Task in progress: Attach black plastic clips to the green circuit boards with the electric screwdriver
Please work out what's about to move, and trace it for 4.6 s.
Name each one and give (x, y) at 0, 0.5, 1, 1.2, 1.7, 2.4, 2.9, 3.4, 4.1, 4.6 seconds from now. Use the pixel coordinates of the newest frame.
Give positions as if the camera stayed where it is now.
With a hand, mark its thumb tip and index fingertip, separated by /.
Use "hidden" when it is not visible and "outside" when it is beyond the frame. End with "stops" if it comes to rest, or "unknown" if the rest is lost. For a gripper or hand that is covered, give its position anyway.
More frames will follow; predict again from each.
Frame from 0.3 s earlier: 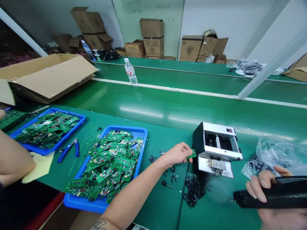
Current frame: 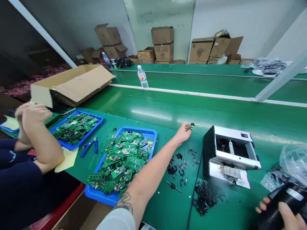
black electric screwdriver: (283, 206) (274, 202) (259, 198) stops
green circuit board: hidden hidden hidden (156, 138) (184, 162) (188, 173) (192, 176) (193, 179) (193, 178) (194, 170)
small black plastic clip: hidden hidden hidden hidden hidden (200, 185) (201, 181) (202, 181) (201, 183) (201, 174)
left hand: (190, 133)/(190, 125) (156, 138)/(156, 137) (150, 143)/(147, 141) (157, 140)/(157, 141) (182, 166)/(182, 161) (193, 179)/(191, 176) (194, 175)/(192, 173) (197, 180)/(191, 176) (198, 181)/(199, 181) (199, 173)/(198, 172)

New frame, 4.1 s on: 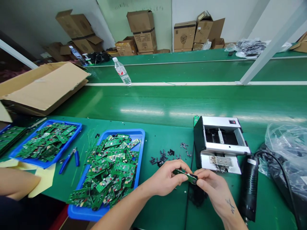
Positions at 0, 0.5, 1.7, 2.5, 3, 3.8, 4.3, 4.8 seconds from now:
black electric screwdriver: (249, 188) (249, 188) outside (298, 191) (276, 166) (282, 177) (302, 187) (294, 202)
green circuit board: (186, 175) (186, 165) (197, 162) (198, 163) stops
small black plastic clip: (194, 178) (194, 169) (205, 163) (205, 163) stops
left hand: (190, 178)/(192, 177) (191, 168)/(191, 167) (200, 161)/(196, 163) (202, 162)/(198, 165) stops
right hand: (197, 178)/(196, 180) (249, 175)/(247, 169) unknown

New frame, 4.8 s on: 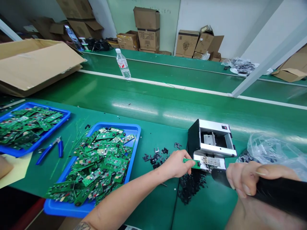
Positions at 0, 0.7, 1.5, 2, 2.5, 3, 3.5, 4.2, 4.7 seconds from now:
black electric screwdriver: (271, 192) (263, 182) (241, 191) (237, 192) (236, 186) stops
green circuit board: (191, 163) (192, 163) (190, 165) (184, 169) (179, 164) (184, 168) (192, 180) (195, 184) (195, 183)
small black plastic clip: (198, 164) (199, 165) (197, 169) (190, 179) hidden hidden hidden hidden hidden
left hand: (195, 163)/(192, 165) (195, 163)/(191, 165) (193, 165)/(190, 165) (187, 168)/(185, 164) (190, 161)/(187, 166) (187, 174)/(188, 171) (197, 187)/(196, 183) (201, 189)/(200, 182) (198, 185)/(204, 185)
right hand: outside/(260, 176) (270, 184)/(244, 168) unknown

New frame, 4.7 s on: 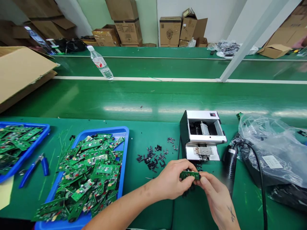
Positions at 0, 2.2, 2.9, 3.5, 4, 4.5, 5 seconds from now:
black electric screwdriver: (229, 171) (261, 169) (246, 151) (263, 168) (263, 166) (255, 170) (247, 165)
green circuit board: (190, 175) (177, 158) stops
left hand: (193, 177)/(198, 176) (188, 158)/(184, 156) stops
right hand: (201, 179)/(197, 177) outside/(239, 147) outside/(214, 142) outside/(235, 158) outside/(231, 151) outside/(241, 153) (252, 181)/(226, 157)

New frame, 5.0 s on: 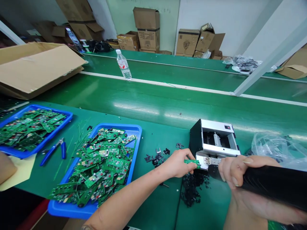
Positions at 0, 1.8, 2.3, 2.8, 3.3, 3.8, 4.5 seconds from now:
black electric screwdriver: (269, 181) hidden (234, 187) stops
green circuit board: (192, 163) (176, 121) stops
green circuit board: hidden hidden hidden (145, 134) (167, 162) (166, 169) (172, 168)
left hand: (198, 167)/(194, 163) (144, 131)/(147, 129) (128, 139)/(128, 137) (145, 134)/(147, 138) (169, 160)/(170, 161) (170, 174)/(171, 171) (175, 170)/(181, 166)

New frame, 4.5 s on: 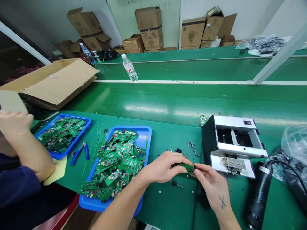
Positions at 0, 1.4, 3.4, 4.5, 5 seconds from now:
green circuit board: (185, 168) (205, 163) (208, 163) stops
small black plastic clip: (193, 169) (213, 166) stops
left hand: (188, 171)/(194, 167) (210, 164)/(209, 162) (213, 165)/(209, 164) stops
right hand: (196, 170)/(194, 165) (251, 183)/(266, 179) unknown

